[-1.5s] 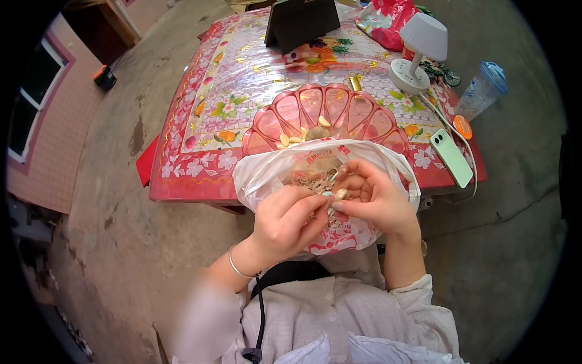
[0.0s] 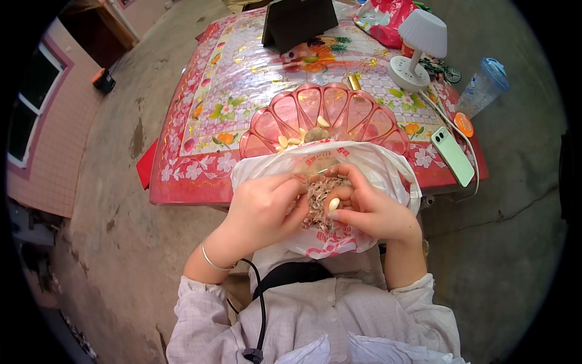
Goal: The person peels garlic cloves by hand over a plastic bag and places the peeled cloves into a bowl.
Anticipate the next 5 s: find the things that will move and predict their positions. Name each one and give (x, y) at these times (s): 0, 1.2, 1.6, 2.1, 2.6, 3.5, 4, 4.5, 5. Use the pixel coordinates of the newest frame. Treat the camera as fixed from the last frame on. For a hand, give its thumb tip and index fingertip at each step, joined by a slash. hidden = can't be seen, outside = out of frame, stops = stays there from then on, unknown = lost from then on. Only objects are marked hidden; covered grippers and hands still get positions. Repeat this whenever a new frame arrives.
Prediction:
white plastic bag with garlic skins: (326, 193) (325, 197) (324, 209) (321, 212) (322, 210) (327, 197) stops
peeled garlic clove: (334, 204) (278, 128) hidden hidden hidden hidden hidden hidden hidden
garlic bulb: hidden hidden (347, 156) (343, 136) (338, 115) (338, 190) (354, 193) (362, 192) (327, 174)
left hand: (305, 197)/(301, 192) (275, 131)/(270, 118) (303, 202)/(305, 192) (339, 165)/(358, 159) (341, 121)/(343, 112) (304, 157)/(315, 167) (356, 201)/(346, 191) (358, 199)/(343, 197) (335, 179)/(313, 166)
right hand: (334, 212)/(327, 175) (332, 200)/(346, 148) (322, 205)/(337, 190) (318, 214)/(341, 212) (321, 218)/(335, 206) (333, 201)/(327, 174) (355, 162)/(346, 158) (364, 159)/(347, 159) (334, 189)/(333, 164)

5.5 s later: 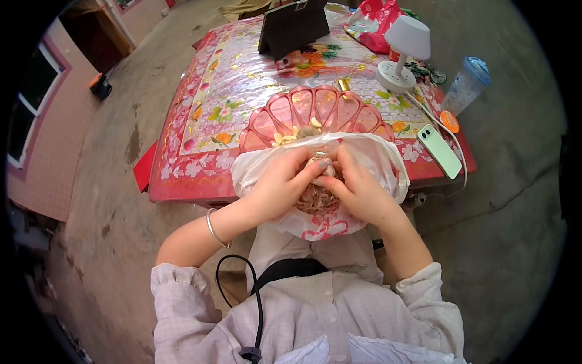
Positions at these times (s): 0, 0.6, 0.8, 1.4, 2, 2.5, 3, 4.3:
garlic bulb: (321, 166) (323, 158) (328, 154) (308, 158) (313, 174) (310, 165) (319, 173) (329, 166)
left hand: (322, 163)/(320, 163) (308, 142)/(312, 146) (307, 140)/(318, 143) (300, 152)/(314, 135) (318, 189)/(314, 159) (308, 177)/(305, 147) (321, 187)/(316, 165) (325, 172)/(320, 164)
right hand: (320, 178)/(329, 158) (323, 165)/(319, 150) (335, 155)/(328, 136) (353, 145)/(332, 140) (326, 170)/(318, 180) (328, 162)/(319, 158) (321, 173)/(322, 171) (335, 151)/(320, 173)

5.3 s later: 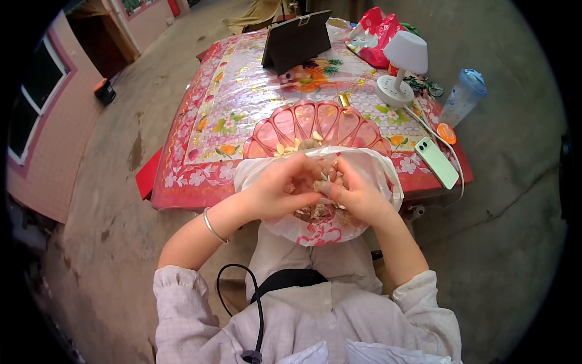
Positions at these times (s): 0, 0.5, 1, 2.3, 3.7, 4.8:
garlic bulb: (323, 185) (324, 182) (322, 182) (321, 178) (319, 150) (326, 164)
left hand: (320, 198)/(318, 175) (321, 175)/(314, 195) (322, 171)/(307, 194) (322, 189)/(313, 182) (307, 142)/(303, 164) (328, 184)/(308, 167)
right hand: (321, 182)/(316, 165) (310, 190)/(323, 187) (311, 195)/(324, 188) (322, 170)/(322, 190) (333, 150)/(329, 166) (330, 165)/(325, 147)

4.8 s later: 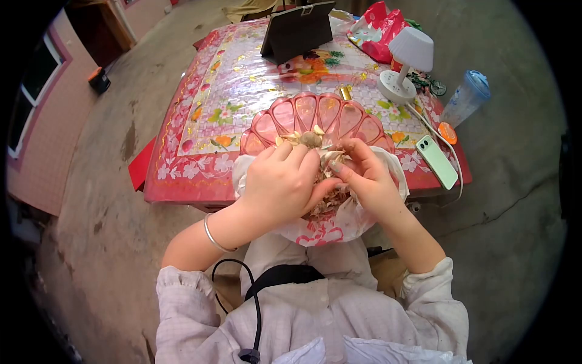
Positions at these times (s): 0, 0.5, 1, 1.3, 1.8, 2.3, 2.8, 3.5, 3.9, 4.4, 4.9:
garlic bulb: (331, 161) (338, 179) (337, 184) (345, 188) (366, 174) (347, 180) (329, 185) (335, 157) (335, 177) (354, 175) (323, 173)
left hand: (333, 183)/(312, 164) (330, 193)/(317, 181) (339, 196)/(323, 191) (341, 202)/(328, 198) (326, 192)/(310, 189) (293, 175)/(288, 153) (335, 198)/(317, 172) (331, 158)/(342, 173) (325, 173)/(333, 190) (311, 156)/(324, 169) (320, 171)/(322, 184)
right hand: (335, 162)/(329, 143) (333, 177)/(330, 167) (340, 170)/(340, 162) (342, 169)/(343, 156) (375, 143)/(356, 144) (340, 170)/(348, 160) (328, 171)/(321, 164) (329, 165)/(335, 155) (330, 183)/(333, 161) (361, 162)/(343, 160) (317, 191)/(322, 182)

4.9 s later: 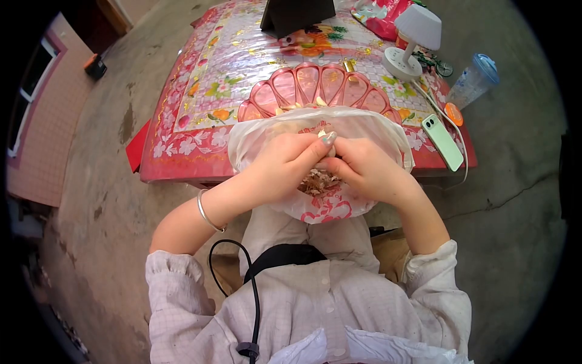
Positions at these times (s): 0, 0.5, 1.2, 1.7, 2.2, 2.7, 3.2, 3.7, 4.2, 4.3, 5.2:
garlic bulb: (327, 144) (330, 156) (352, 147) (346, 145) (334, 150) (333, 146) (334, 130) (331, 149) (339, 143) (337, 143) (365, 128)
unpeeled garlic clove: hidden (315, 157) (283, 72) hidden hidden hidden hidden hidden hidden hidden hidden
left hand: (325, 141)/(326, 156) (311, 142)/(311, 171) (299, 71)/(297, 93) (344, 169)/(318, 142) (339, 154)/(333, 161) (331, 139)/(330, 161) (325, 123)/(329, 136) (329, 153)/(317, 160) (333, 143)/(330, 156) (333, 143)/(334, 161) (309, 138)/(316, 142)
right hand: (321, 163)/(326, 154) (330, 172)/(330, 169) (343, 147)/(338, 128) (348, 158)/(339, 121) (338, 167)/(347, 140) (326, 161)/(333, 156) (348, 141)/(349, 136) (325, 163)/(339, 118) (325, 162)/(337, 115) (325, 162)/(336, 119) (359, 127)/(356, 114)

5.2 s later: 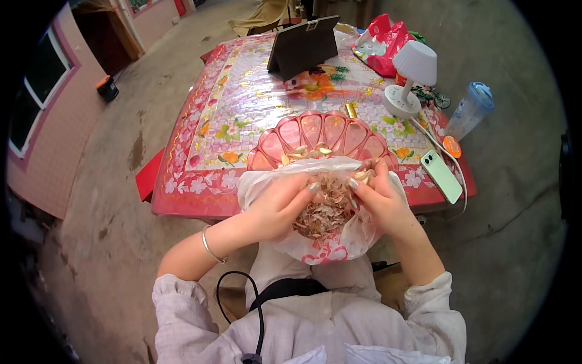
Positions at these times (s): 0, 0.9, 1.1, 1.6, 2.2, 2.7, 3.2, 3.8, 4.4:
garlic bulb: (362, 177) (345, 189) (346, 186) (339, 193) (359, 195) (357, 134) hidden hidden hidden
unpeeled garlic clove: hidden hidden hidden hidden (339, 205) (323, 223) (327, 199) (334, 206) (347, 191)
left hand: (311, 189)/(317, 191) (305, 127)/(300, 118) (331, 175)/(314, 172) (332, 190)/(335, 209) (337, 196)/(344, 215) (322, 229)/(313, 227) (326, 199)/(325, 209) (327, 210)/(321, 210) (309, 151)/(297, 157)
right hand: (355, 177)/(354, 163) (350, 191)/(343, 180) (347, 194)/(343, 184) (338, 199)/(335, 189) (362, 186)/(344, 184) (352, 143)/(357, 133) (326, 213)/(326, 194) (332, 219)/(337, 182) (353, 189)/(362, 174)

